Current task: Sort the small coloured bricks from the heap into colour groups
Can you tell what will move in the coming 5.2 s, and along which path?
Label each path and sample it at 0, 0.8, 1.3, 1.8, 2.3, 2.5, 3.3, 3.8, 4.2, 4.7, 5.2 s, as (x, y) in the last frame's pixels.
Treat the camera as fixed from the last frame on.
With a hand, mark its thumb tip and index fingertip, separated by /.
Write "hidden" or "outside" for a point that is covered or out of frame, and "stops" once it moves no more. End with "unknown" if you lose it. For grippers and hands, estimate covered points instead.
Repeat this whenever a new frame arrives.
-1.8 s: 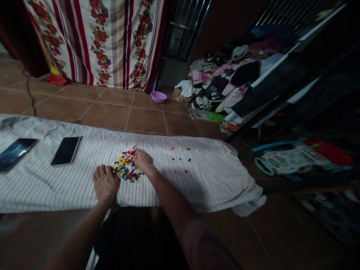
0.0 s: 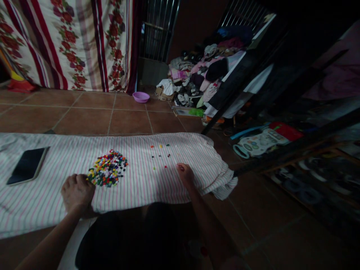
small light blue brick: hidden hidden hidden hidden hidden hidden hidden hidden (109, 174) (150, 167) (187, 165)

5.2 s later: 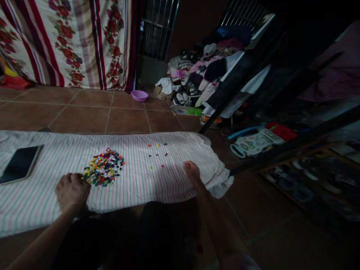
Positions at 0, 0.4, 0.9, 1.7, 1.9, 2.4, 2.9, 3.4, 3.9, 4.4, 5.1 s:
right hand: (186, 167)/(183, 164) (185, 167)/(181, 164) (187, 166)/(182, 164) (145, 183)/(138, 180) (132, 182)/(124, 179) (116, 175)/(111, 174) (114, 172)/(111, 172) (111, 173)/(110, 173) (110, 172)/(108, 172) (107, 172)/(106, 172) (114, 170)/(110, 168)

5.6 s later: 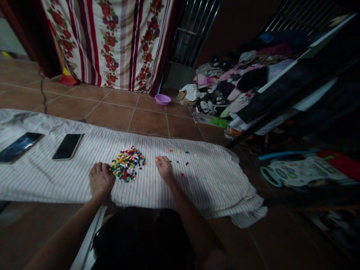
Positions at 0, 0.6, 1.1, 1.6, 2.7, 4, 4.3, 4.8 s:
small yellow brick: (156, 160) (180, 153) stops
right hand: (158, 161)/(155, 159) (183, 155)/(180, 153) (182, 155)/(180, 152) (195, 156)/(192, 153) (187, 152)/(183, 150) (180, 153)/(176, 154) (181, 153)/(177, 153) (159, 155)/(156, 154)

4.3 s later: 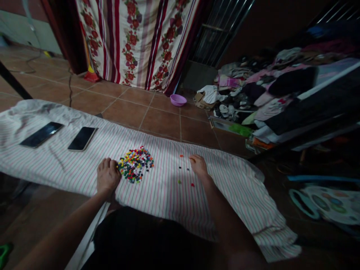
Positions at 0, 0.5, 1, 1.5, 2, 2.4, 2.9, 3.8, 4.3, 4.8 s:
small black brick: hidden hidden hidden (150, 168) (169, 164) (180, 167) (177, 166) (178, 167) stops
right hand: (192, 160)/(188, 159) (169, 159)/(165, 158) (150, 169)/(149, 168) (152, 171)/(149, 167) (172, 167)/(167, 162) (182, 169)/(177, 164) (178, 169)/(174, 165) (178, 167)/(174, 165) (148, 171)/(145, 166) (149, 172)/(148, 169)

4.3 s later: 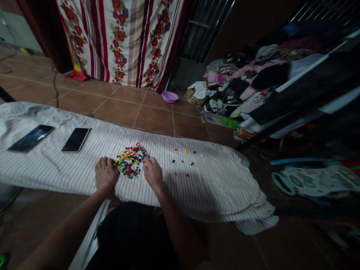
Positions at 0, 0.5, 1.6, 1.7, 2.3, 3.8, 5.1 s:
small black brick: hidden (146, 164) (176, 162) stops
right hand: (146, 166)/(142, 162) (147, 167)/(145, 164) (179, 165)/(175, 161) (179, 165)/(175, 162) (179, 165)/(175, 160) (151, 159)/(147, 157) (151, 158)/(149, 156)

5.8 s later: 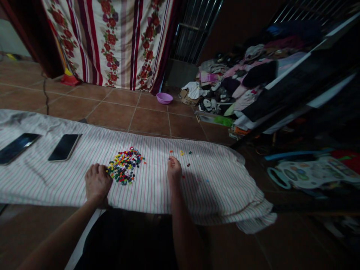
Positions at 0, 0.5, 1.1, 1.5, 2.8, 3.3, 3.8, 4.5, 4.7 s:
small dark grey brick: (170, 159) (181, 162) (181, 164) (179, 164) (179, 164) (179, 164) (179, 164) hidden hidden
small pale brick: hidden hidden hidden hidden hidden hidden (142, 158) (173, 159) (180, 161)
right hand: (171, 162)/(169, 158) (182, 164)/(179, 160) (183, 166)/(181, 164) (181, 168)/(178, 165) (141, 164)/(138, 161) (141, 162)/(139, 161) (146, 161)/(143, 159) (174, 161)/(171, 157) (182, 163)/(178, 159)

